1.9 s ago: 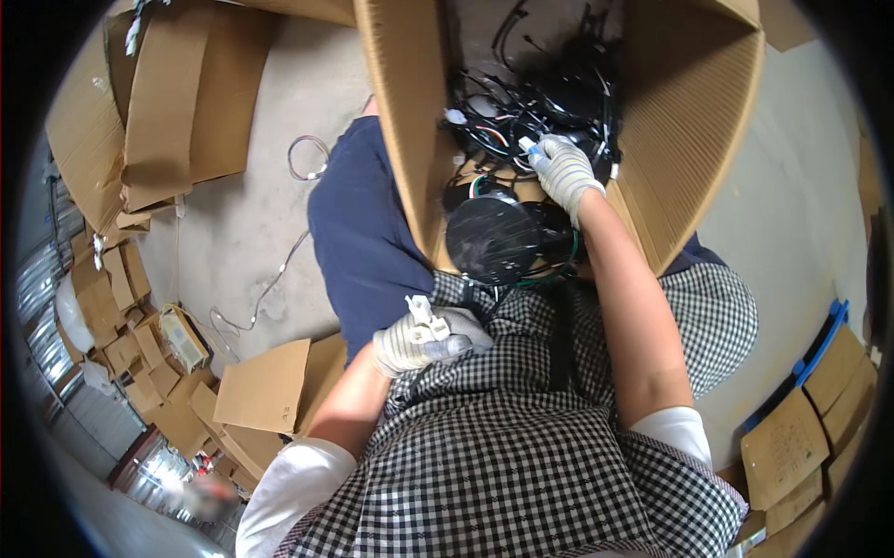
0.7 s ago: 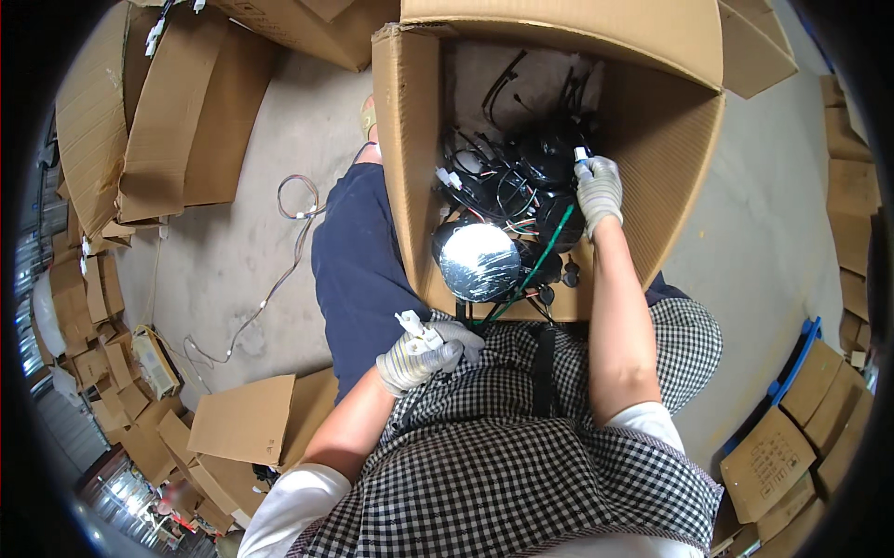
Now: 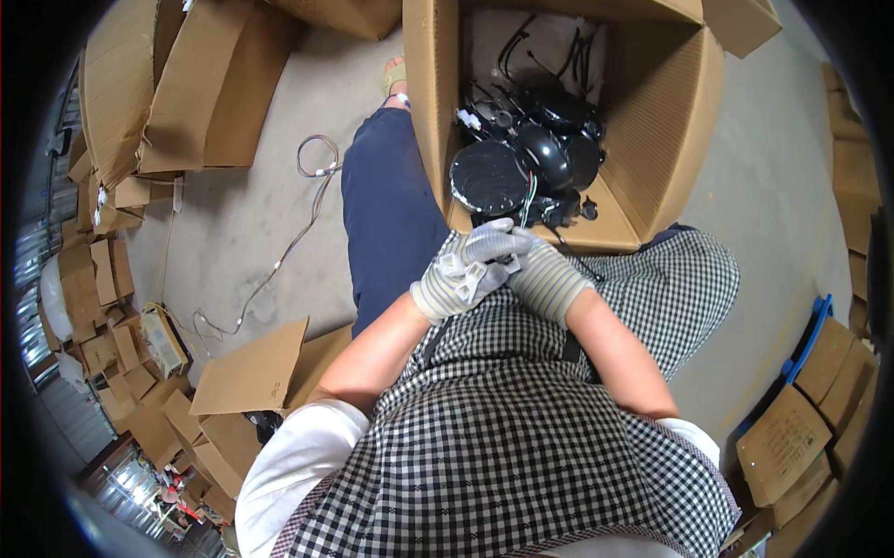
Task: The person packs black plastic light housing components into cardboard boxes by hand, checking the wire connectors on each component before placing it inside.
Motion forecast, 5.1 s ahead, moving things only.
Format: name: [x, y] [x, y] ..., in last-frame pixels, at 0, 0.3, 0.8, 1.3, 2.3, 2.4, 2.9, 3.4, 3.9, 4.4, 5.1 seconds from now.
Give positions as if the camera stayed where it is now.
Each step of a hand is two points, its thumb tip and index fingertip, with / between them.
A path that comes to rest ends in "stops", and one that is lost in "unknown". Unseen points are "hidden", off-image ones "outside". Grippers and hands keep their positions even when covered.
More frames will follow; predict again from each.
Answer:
white test plug with green wire: [569, 192] [547, 247] [497, 288] [487, 301] [491, 281] [495, 282] [526, 370] [511, 340] [489, 345] [481, 330] [555, 244]
bunch of black wired light housings: [506, 174] [500, 181] [507, 184] [482, 206] [498, 198] [511, 198] [668, 84] hidden hidden hidden hidden
bunch of black wired light housings: hidden hidden hidden hidden hidden hidden hidden [517, 127] [517, 127] [492, 144] [533, 160]
left hand: [507, 275]/[524, 239] [492, 253]/[498, 242] [504, 288]/[503, 278] [482, 314]/[477, 312] [499, 294]/[491, 282] [506, 292]/[492, 282] unknown
right hand: [502, 273]/[496, 265] [549, 273]/[539, 264] [515, 296]/[513, 296] [506, 319]/[507, 316] [514, 302]/[508, 305] [513, 302]/[510, 305] [547, 376]/[519, 380] [537, 344]/[505, 345] [510, 344]/[499, 347] [501, 332]/[486, 331] [561, 258]/[553, 267]

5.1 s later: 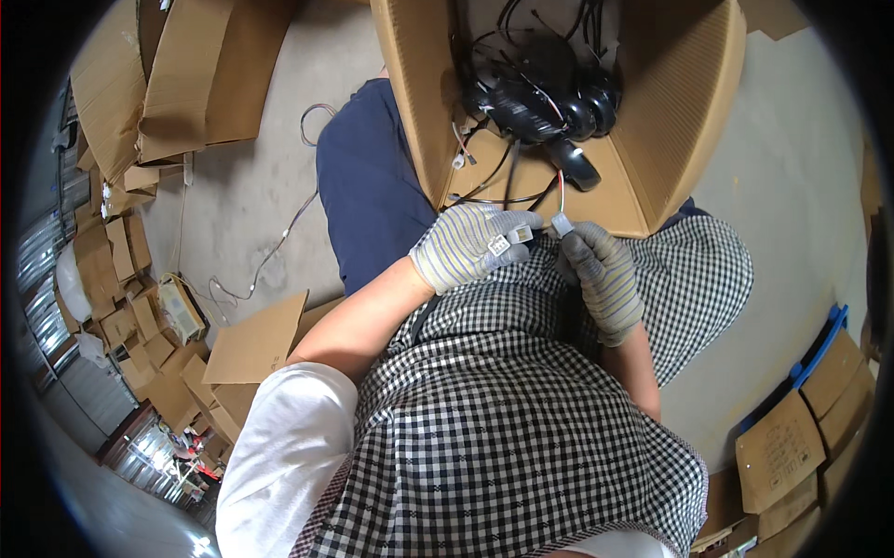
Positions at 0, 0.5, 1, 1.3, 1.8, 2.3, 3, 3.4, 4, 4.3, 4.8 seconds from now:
white test plug with green wire: [562, 225] [528, 265] [525, 257] [517, 272] [507, 273] [513, 265] [510, 285] [504, 283] [510, 258] [565, 346] [513, 315]
bunch of black wired light housings: [542, 133] [514, 159] [514, 156] [514, 157] [512, 168] [514, 168] [513, 169] [511, 170] [520, 161] [632, 182] hidden
left hand: [529, 254]/[535, 227] [517, 274]/[528, 260] [508, 260]/[516, 231] [503, 275]/[515, 257] [507, 292]/[517, 255] [510, 280]/[515, 261] [512, 302]/[518, 274] [505, 300]/[506, 290] [516, 272]/[525, 237] [684, 58]/[661, 30] unknown
right hand: [566, 240]/[558, 248] [538, 272]/[541, 276] [540, 279]/[528, 281] [541, 278]/[527, 291] [523, 281]/[508, 282] [521, 271]/[518, 285] [519, 281]/[525, 298] [518, 280]/[519, 298] [523, 269]/[517, 276] [586, 348]/[556, 349] [533, 324]/[513, 326]

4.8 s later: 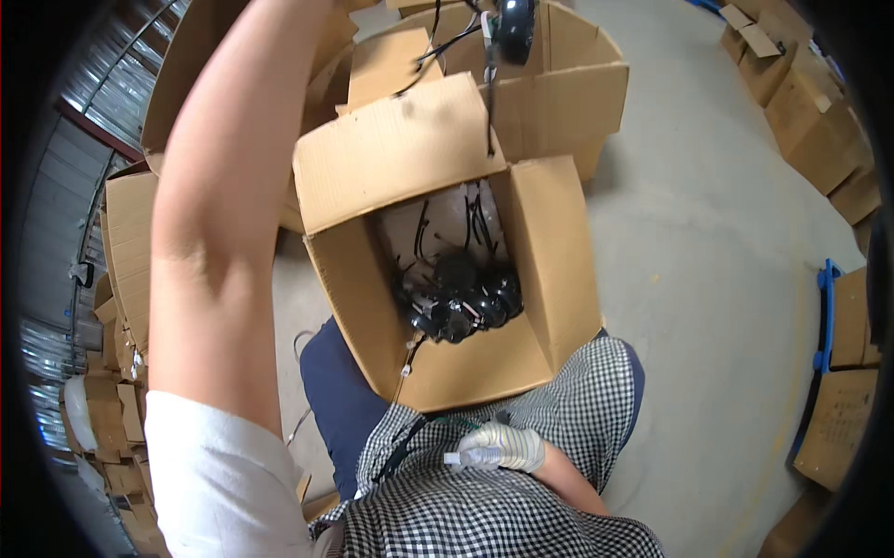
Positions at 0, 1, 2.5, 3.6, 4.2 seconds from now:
white test plug with green wire: [453, 458] [447, 404] [547, 402] [463, 418] [448, 440]
bunch of black wired light housings: [455, 272] hidden [431, 324] [434, 376] [428, 375]
left hand: outside [490, 216]/[479, 207] [459, 479]/[465, 473] [429, 453]/[450, 442] [444, 450]/[451, 430]
right hand: [465, 459]/[458, 467] [453, 402]/[466, 417] [558, 409]/[540, 405] [470, 429]/[471, 436] [454, 444]/[460, 460]

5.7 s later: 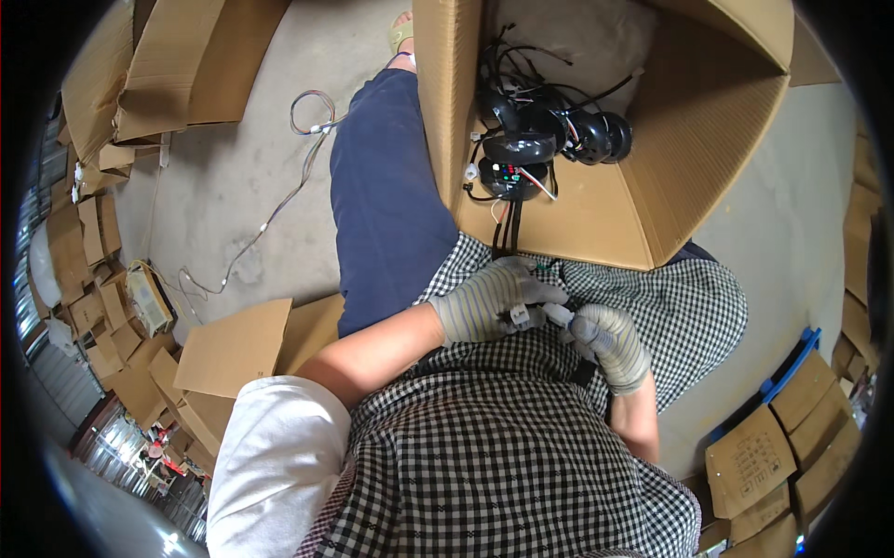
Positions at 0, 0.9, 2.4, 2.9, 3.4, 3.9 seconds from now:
white test plug with green wire: [559, 315] [541, 301] [653, 284] [677, 229] [670, 237] [655, 249]
bunch of black wired light housings: [517, 162] [523, 167] [809, 226] hidden hidden hidden
right hand: [583, 319]/[570, 340] [550, 308]/[548, 320] [693, 251]/[666, 247] [692, 253]/[662, 248] [685, 247]/[652, 256] [665, 257]/[639, 271]

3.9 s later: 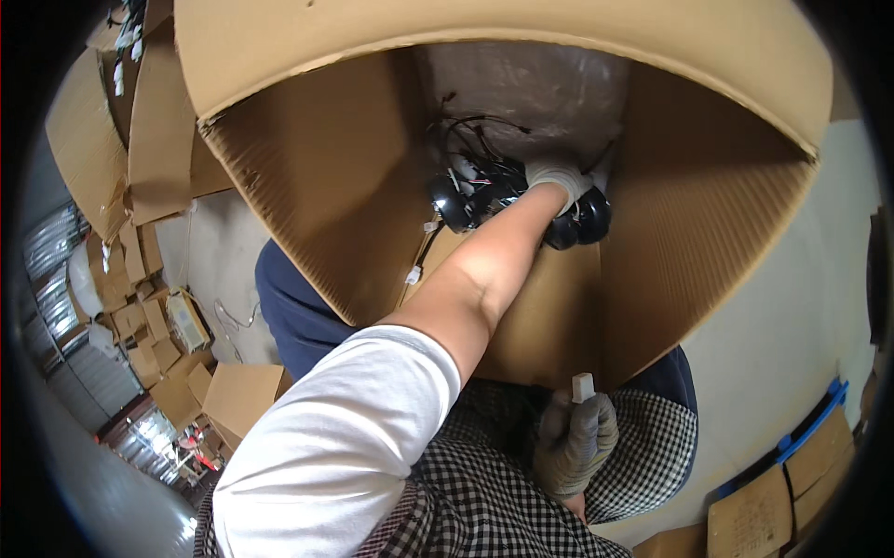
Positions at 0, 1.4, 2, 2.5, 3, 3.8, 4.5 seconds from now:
white test plug with green wire: [583, 386] [606, 375] [559, 348] [474, 246] [481, 314] [488, 426] [506, 428]
bunch of black wired light housings: [472, 204] [499, 297] [464, 325] [453, 319] [445, 325] [449, 320] [443, 312]
left hand: [579, 164]/[563, 146] [480, 381]/[489, 365] [473, 411]/[484, 401] [463, 436]/[466, 430] [437, 403]/[454, 377] [472, 421]/[491, 402] [488, 444]/[496, 425]
right hand: [588, 401]/[558, 407] [618, 392]/[590, 382] [564, 363]/[553, 350] [457, 244]/[470, 256] [470, 378]/[463, 363] [489, 428]/[498, 431] [504, 430]/[511, 437]

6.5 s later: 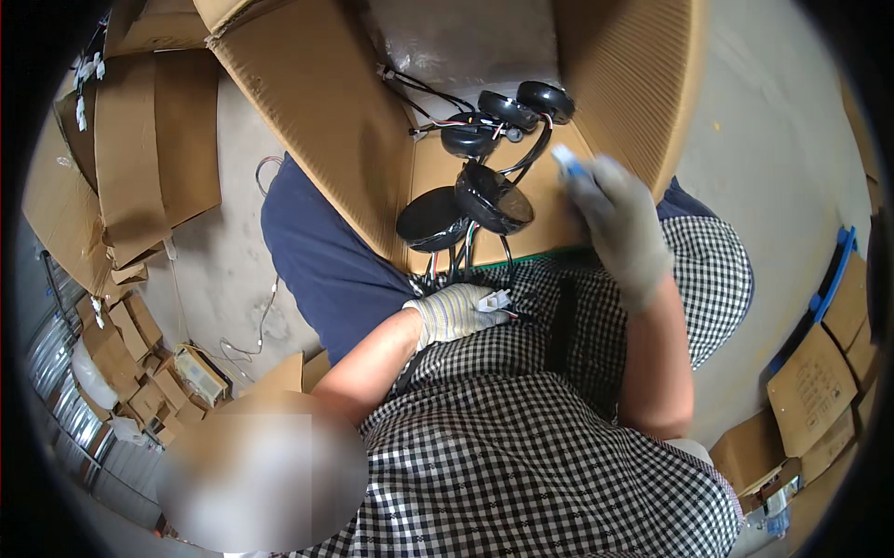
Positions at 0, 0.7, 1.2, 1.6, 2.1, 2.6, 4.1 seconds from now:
white test plug with green wire: [564, 158] [563, 224] [488, 297] [474, 270] [480, 301] [473, 307] [531, 391]
bunch of black wired light housings: [464, 209] [435, 194] [434, 195] [437, 185] [440, 176] [438, 178] [420, 168]
round black light housing: [546, 100] [576, 140] [525, 207] [516, 207] [519, 203] [514, 202] [479, 177]
round black light housing: [469, 135] [469, 135] [469, 135] [469, 135] [469, 135] [469, 135] [518, 270]
round black light housing: [507, 110] [507, 110] [507, 110] [507, 110] [507, 110] [507, 110] [508, 150]
left hand: [506, 317]/[503, 314] [351, 305]/[394, 282] [431, 276]/[461, 244] [438, 269]/[450, 287] [468, 300]/[462, 304] [462, 304]/[458, 310] [435, 217]/[454, 211]
right hand: [571, 182]/[569, 190] [587, 242]/[582, 238] [497, 314]/[494, 299] [491, 282]/[499, 278] [495, 308]/[503, 305] [493, 318]/[496, 312] [523, 393]/[537, 388]

